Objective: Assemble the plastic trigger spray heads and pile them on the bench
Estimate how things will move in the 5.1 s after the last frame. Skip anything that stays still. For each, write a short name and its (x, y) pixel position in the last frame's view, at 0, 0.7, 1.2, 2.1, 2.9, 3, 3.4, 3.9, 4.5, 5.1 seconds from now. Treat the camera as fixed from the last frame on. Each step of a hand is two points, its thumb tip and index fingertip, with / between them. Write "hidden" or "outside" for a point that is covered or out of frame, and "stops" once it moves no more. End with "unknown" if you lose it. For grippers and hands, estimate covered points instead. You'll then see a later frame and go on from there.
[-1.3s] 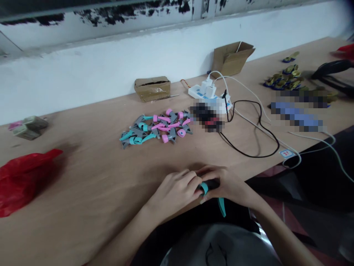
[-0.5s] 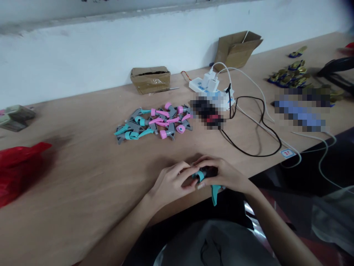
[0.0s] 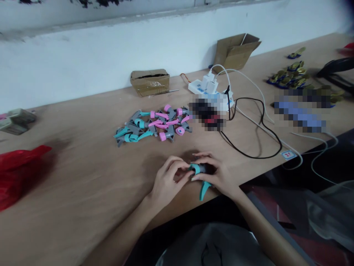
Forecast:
teal and grey trigger spray head: (202, 173) (196, 169) (194, 172) (195, 173) (194, 174) (194, 172) (195, 172) (199, 173) stops
left hand: (189, 173)/(192, 169) (185, 171)/(190, 164) (183, 171)/(186, 169) (185, 172)/(188, 170) (183, 170)/(184, 172) (182, 169)/(183, 172) (179, 172)/(183, 167) (188, 179)/(200, 172) (188, 172)/(191, 170) (189, 172)/(191, 171)
right hand: (194, 180)/(193, 166) (191, 174)/(189, 159) (190, 178)/(187, 162) (191, 179)/(188, 164) (189, 180)/(186, 165) (190, 175)/(188, 162) (193, 177)/(190, 159) (195, 177)/(192, 161) stops

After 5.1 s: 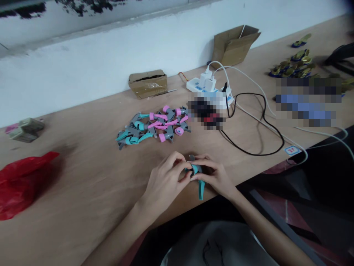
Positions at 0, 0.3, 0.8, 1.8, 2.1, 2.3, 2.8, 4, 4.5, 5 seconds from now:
teal and grey trigger spray head: (197, 172) (196, 172) (197, 172) (138, 174) (127, 173) (121, 173) stops
teal and grey trigger spray head: (124, 137) (124, 137) (124, 137) (124, 137) (124, 137) (124, 137) (126, 132) (198, 166) (201, 159) (197, 157)
left hand: (187, 172)/(189, 171) (186, 173)/(190, 172) (189, 174)/(196, 171) (134, 177)/(128, 166) unknown
right hand: (193, 178)/(190, 164) (192, 179)/(189, 163) (194, 177)/(191, 162) (193, 171)/(190, 159) (191, 171)/(190, 161) (191, 171)/(190, 161) (191, 171)/(190, 163) (206, 170)/(199, 154) (207, 165)/(206, 151) (203, 167)/(201, 153)

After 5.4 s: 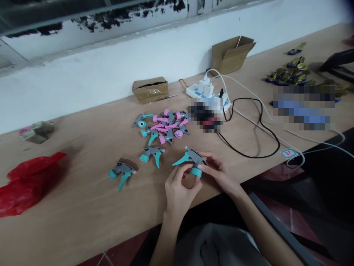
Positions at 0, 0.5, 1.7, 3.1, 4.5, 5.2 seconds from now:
teal and grey trigger spray head: (192, 160) (196, 158) (198, 157) (201, 155) (203, 154) (206, 154)
left hand: (194, 178)/(194, 167) (193, 178)/(194, 166) (195, 175)/(197, 163) (192, 168)/(194, 171) (197, 168)/(199, 162) (197, 167)/(204, 162)
right hand: (200, 168)/(198, 155) (201, 168)/(201, 152) (204, 166)/(204, 149) (206, 161)/(203, 153) stops

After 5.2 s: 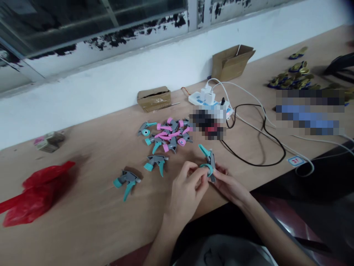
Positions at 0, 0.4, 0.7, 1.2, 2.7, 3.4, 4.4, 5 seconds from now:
teal and grey trigger spray head: (209, 163) (205, 165) (204, 164) (202, 170) (131, 164) stops
teal and grey trigger spray head: (157, 161) (157, 161) (157, 161) (157, 161) (156, 165) (202, 196) (195, 190) (193, 185)
left hand: (201, 176)/(208, 172) (199, 178)/(203, 172) (199, 175)/(199, 172) (187, 178)/(191, 181) (150, 173)/(148, 167) (192, 197)/(191, 183) (189, 192)/(192, 187) (185, 186)/(185, 179)
right hand: (211, 171)/(208, 163) (208, 174)/(205, 165) (207, 174)/(202, 163) (200, 183)/(200, 165) (180, 204)/(177, 198) (199, 196)/(194, 188) (195, 191)/(186, 182) (193, 185)/(187, 173)

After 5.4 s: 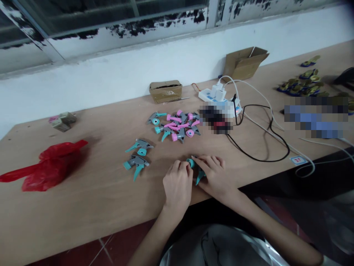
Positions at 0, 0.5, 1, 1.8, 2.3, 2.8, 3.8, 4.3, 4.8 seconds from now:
teal and grey trigger spray head: (196, 168) (203, 174) (197, 172) (198, 169) (199, 170) (199, 168) (200, 167) (200, 167) (196, 170)
left hand: (187, 168)/(189, 169) (189, 175)/(191, 176) (191, 171)/(193, 175) (194, 168)/(195, 165) (194, 168)/(196, 168) (193, 167)/(194, 168) (197, 168)/(196, 170) (195, 166)/(194, 169) (202, 173)/(197, 164)
right hand: (198, 175)/(192, 159) (199, 174)/(192, 167) (199, 175)/(191, 162) (199, 171)/(193, 160) stops

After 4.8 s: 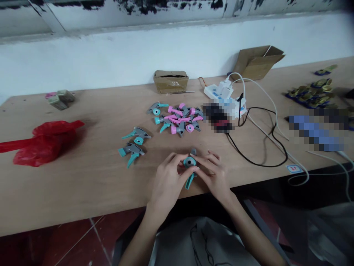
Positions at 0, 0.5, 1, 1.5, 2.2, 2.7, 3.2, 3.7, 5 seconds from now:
teal and grey trigger spray head: (191, 165) (187, 166) (165, 156) (144, 148) stops
teal and grey trigger spray head: (164, 123) (164, 123) (164, 123) (164, 123) (199, 160) (204, 174) (202, 173) (201, 171) (206, 169)
left hand: (196, 168)/(192, 159) (190, 167)/(189, 164) (162, 153)/(153, 147) unknown
right hand: (194, 167)/(191, 154) (191, 166)/(187, 155) (192, 169)/(189, 157) (205, 173)/(200, 169) (197, 182)/(202, 155) (200, 173)/(195, 165) (198, 172)/(192, 164) (197, 170)/(192, 162) (200, 171)/(198, 160)

